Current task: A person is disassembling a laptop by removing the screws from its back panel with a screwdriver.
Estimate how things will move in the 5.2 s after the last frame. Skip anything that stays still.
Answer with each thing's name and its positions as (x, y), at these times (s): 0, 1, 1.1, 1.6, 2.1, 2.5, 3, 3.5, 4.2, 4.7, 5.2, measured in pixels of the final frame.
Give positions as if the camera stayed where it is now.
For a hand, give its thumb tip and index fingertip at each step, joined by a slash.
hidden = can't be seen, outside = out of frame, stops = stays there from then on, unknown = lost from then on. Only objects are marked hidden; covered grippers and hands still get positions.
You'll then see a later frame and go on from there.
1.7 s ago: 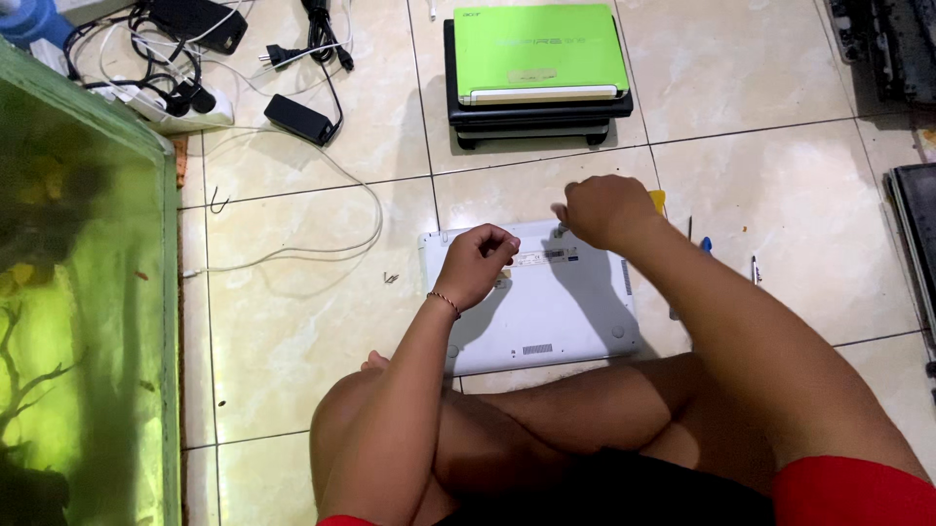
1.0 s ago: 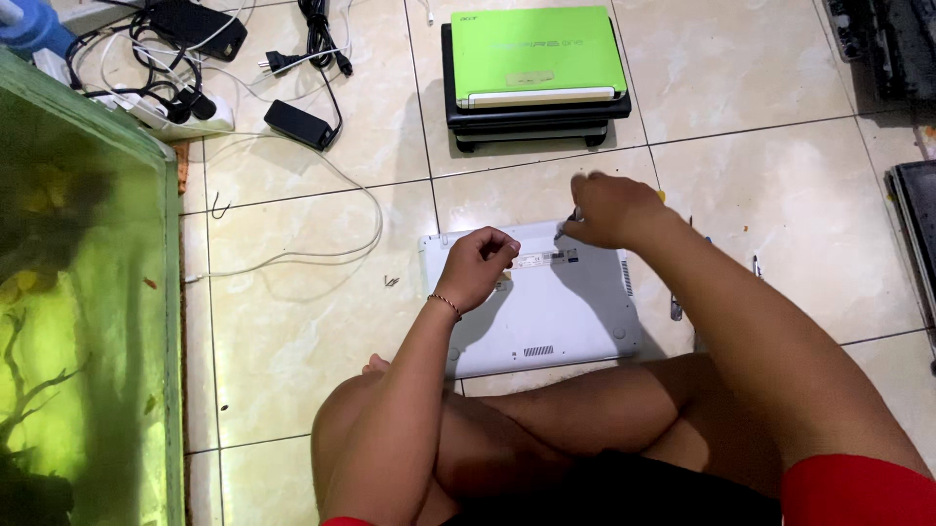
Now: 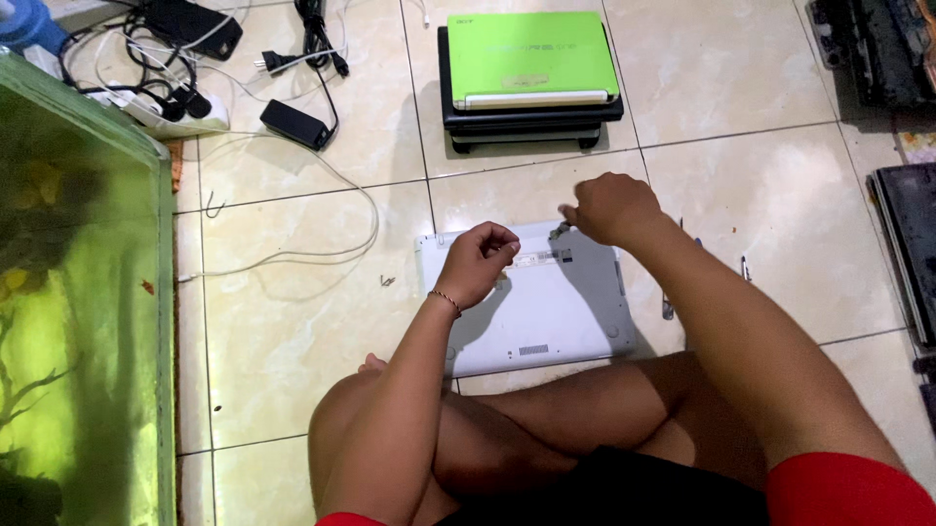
black and silver precision screwdriver: (565, 226) (585, 216) (600, 209) (592, 225) (595, 224) (597, 224) (594, 230) (652, 287) (672, 307) (666, 304) (665, 302)
tiny screw: hidden hidden hidden (525, 229) (527, 229) (528, 230) (528, 238) (599, 287) (638, 309) (633, 307) hidden
left hand: (513, 249)/(515, 242) (511, 236)/(519, 239) (508, 230)/(519, 237) (509, 228)/(522, 233) (514, 230)/(525, 237) (515, 231)/(526, 237) (517, 234)/(528, 242) (569, 311)/(568, 275) (608, 343)/(616, 309) (609, 342)/(615, 310) (612, 330)/(617, 305)
right hand: (569, 208)/(588, 207) (596, 219)/(603, 211) (617, 213)/(628, 204) (614, 227)/(621, 219) (617, 226)/(625, 217) (620, 226)/(626, 216) (610, 231)/(619, 217) (662, 291)/(674, 280) (674, 311)/(688, 305) (673, 308)/(683, 304) (676, 302)/(682, 296)

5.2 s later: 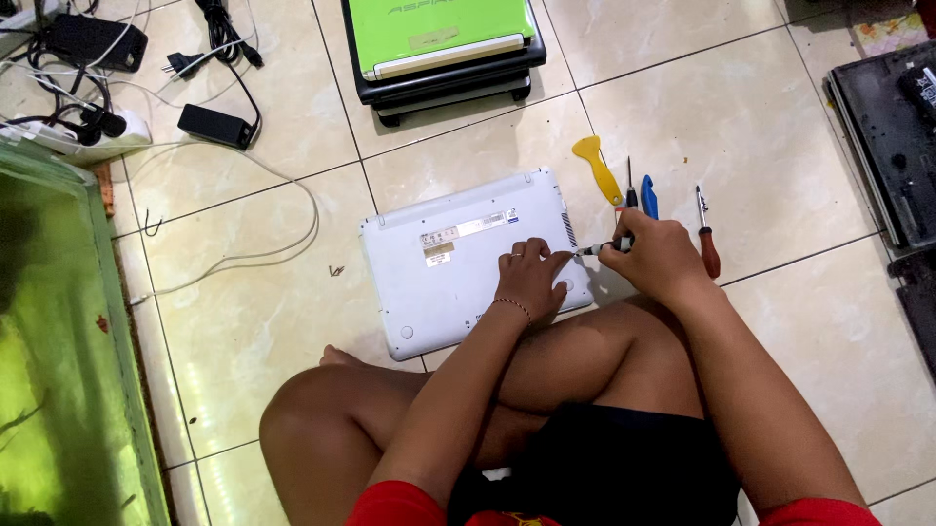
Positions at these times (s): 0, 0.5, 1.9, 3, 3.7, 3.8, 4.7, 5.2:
black and silver precision screwdriver: (604, 247) (606, 246) (590, 249) (590, 246) (590, 254) (591, 249) (481, 229) (484, 222)
left hand: (563, 284)/(566, 257) (565, 259)/(563, 253) (581, 254)/(578, 203) (617, 273)/(595, 189) (318, 274)/(316, 289) (320, 272)/(317, 283) (391, 251)/(385, 239) (389, 245)/(386, 235)
right hand: (613, 244)/(621, 238) (613, 248)/(625, 241) (580, 251)/(588, 220) (599, 241)/(598, 210) (583, 256)/(615, 252) (585, 255)/(613, 244) (492, 227)/(511, 217) (495, 223)/(511, 212)

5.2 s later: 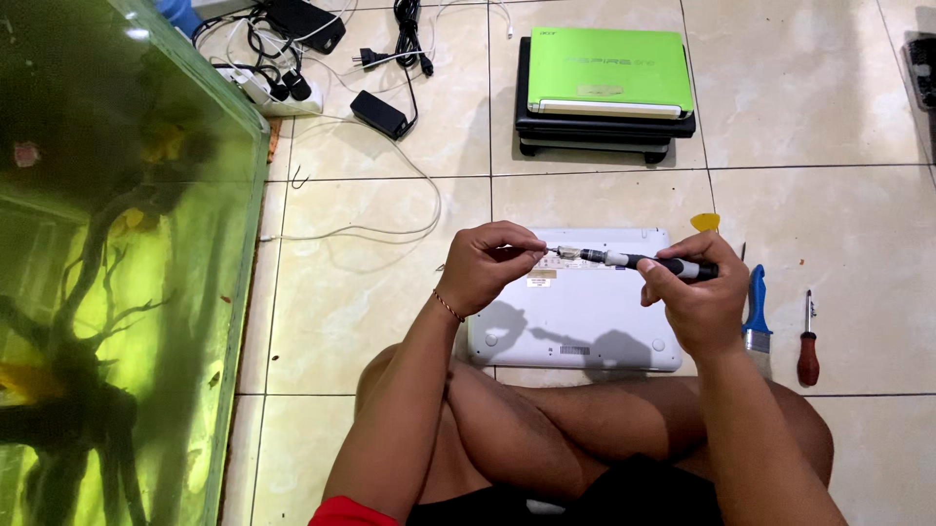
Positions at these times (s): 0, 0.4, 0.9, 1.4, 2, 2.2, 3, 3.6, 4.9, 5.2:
black and silver precision screwdriver: (632, 262) (633, 265) (619, 265) (512, 307) (504, 310) (501, 310) (483, 312) (470, 290) stops
tiny screw: (547, 250) (548, 258) (540, 267) (477, 318) (474, 321) hidden hidden hidden hidden hidden
left hand: (541, 256)/(543, 247) (542, 263)/(543, 252) (541, 273)/(544, 258) (469, 309)/(458, 305) (479, 322)/(466, 306) (479, 316)/(470, 300) (463, 326)/(463, 286) (483, 313)/(484, 250) stops
right hand: (643, 265)/(661, 260) (647, 268)/(664, 261) (624, 263)/(647, 262) (513, 309)/(527, 300) (504, 310)/(513, 301) (500, 308)/(508, 301) (485, 311)/(488, 300) (472, 296)/(487, 279) (476, 305)/(488, 277) (479, 296)/(489, 280)

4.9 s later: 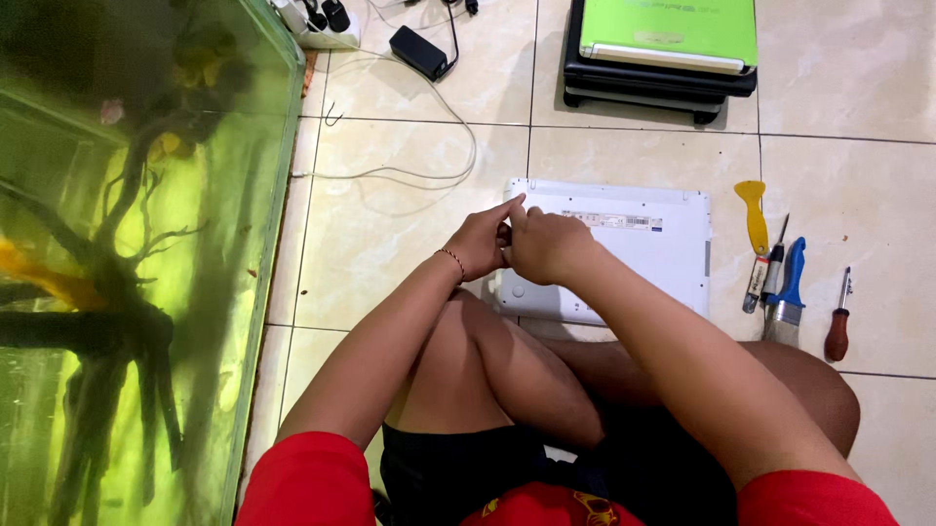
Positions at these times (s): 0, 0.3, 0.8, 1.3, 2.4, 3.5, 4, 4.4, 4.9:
black and silver precision screwdriver: (506, 234) (504, 232) (503, 233) (505, 227) (506, 254) (501, 252) (514, 264) (571, 281) (587, 280)
white laptop: (604, 256) (604, 256) (604, 256) (604, 256) (604, 256) (604, 256) (604, 256) (605, 254) (613, 224)
left hand: (516, 262)/(522, 198) (512, 257)/(521, 196) (517, 259)/(521, 185) (520, 262)/(530, 188) (460, 224)/(466, 223) (473, 219)/(467, 216) (498, 226)/(486, 224) (509, 268)/(497, 271) (523, 273)/(513, 279)
right hand: (510, 248)/(523, 222) (514, 239)/(524, 224) (527, 249)/(532, 236) (523, 244)/(532, 230) (522, 260)/(534, 249) (520, 255)/(530, 247) (525, 260)/(526, 244) (594, 294)/(593, 288) (604, 283)/(601, 287)

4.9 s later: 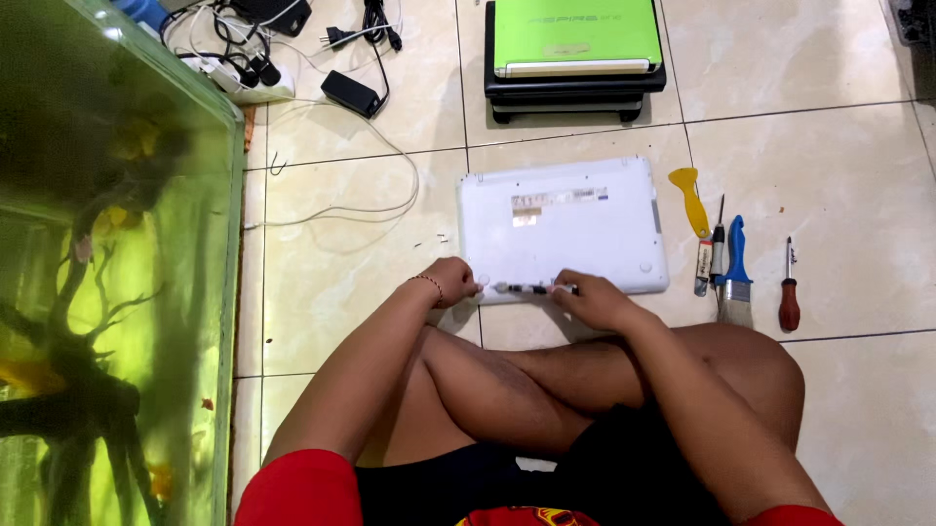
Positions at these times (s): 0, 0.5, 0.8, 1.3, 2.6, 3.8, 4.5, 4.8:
black and silver precision screwdriver: (535, 289) (567, 244) (556, 241) (551, 242) (548, 237) (494, 256) stops
tiny screw: hidden (492, 247) (478, 224) (491, 231) (491, 242) (463, 276) hidden hidden
left hand: (477, 291)/(469, 298) (489, 257)/(492, 248) (478, 231)/(477, 218) (478, 238)/(488, 222) (484, 251)/(494, 222) (454, 295)/(471, 291) (470, 280)/(477, 277) (470, 282)/(474, 278)
right hand: (550, 290)/(551, 294) (587, 247)/(585, 237) (574, 244)/(577, 237) (568, 246)/(572, 238) (568, 232)/(571, 227) (499, 253)/(507, 246) stops

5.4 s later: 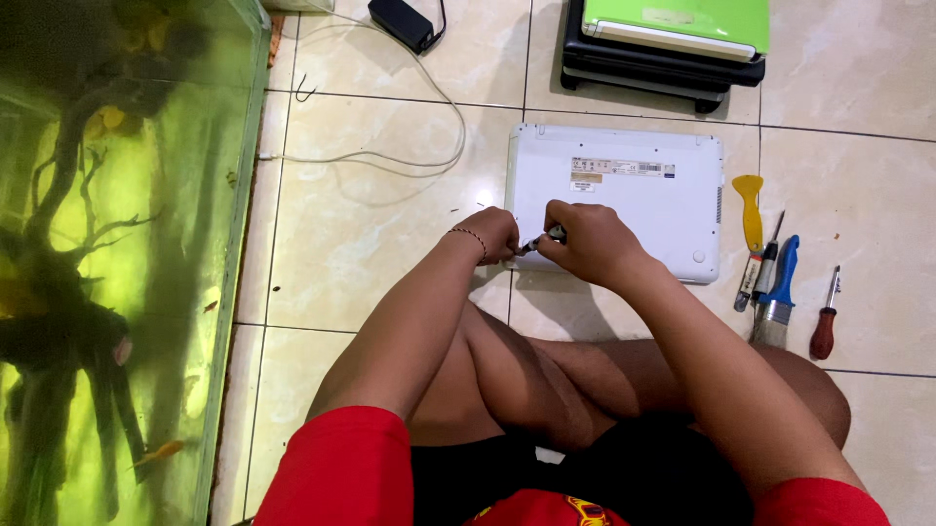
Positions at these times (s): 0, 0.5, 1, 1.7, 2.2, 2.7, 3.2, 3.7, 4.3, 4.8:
black and silver precision screwdriver: (543, 240) (540, 238) (542, 235) (524, 249) (517, 220) (520, 230) stops
left hand: (507, 258)/(512, 258) (505, 262)/(512, 259) (509, 256)/(515, 253) (517, 277)/(522, 226) (524, 247)/(535, 173) (530, 250)/(544, 177) (533, 244)/(539, 154) (536, 247)/(541, 156) (526, 244)/(541, 160) (538, 262)/(540, 163)
right hand: (544, 236)/(552, 231) (543, 238)/(550, 231) (543, 236)/(550, 229) (537, 251)/(533, 226) (520, 241)/(535, 217) (539, 238)/(546, 225) (530, 232)/(542, 214) (523, 232)/(542, 216) (523, 228)/(543, 213) (535, 238)/(548, 230)

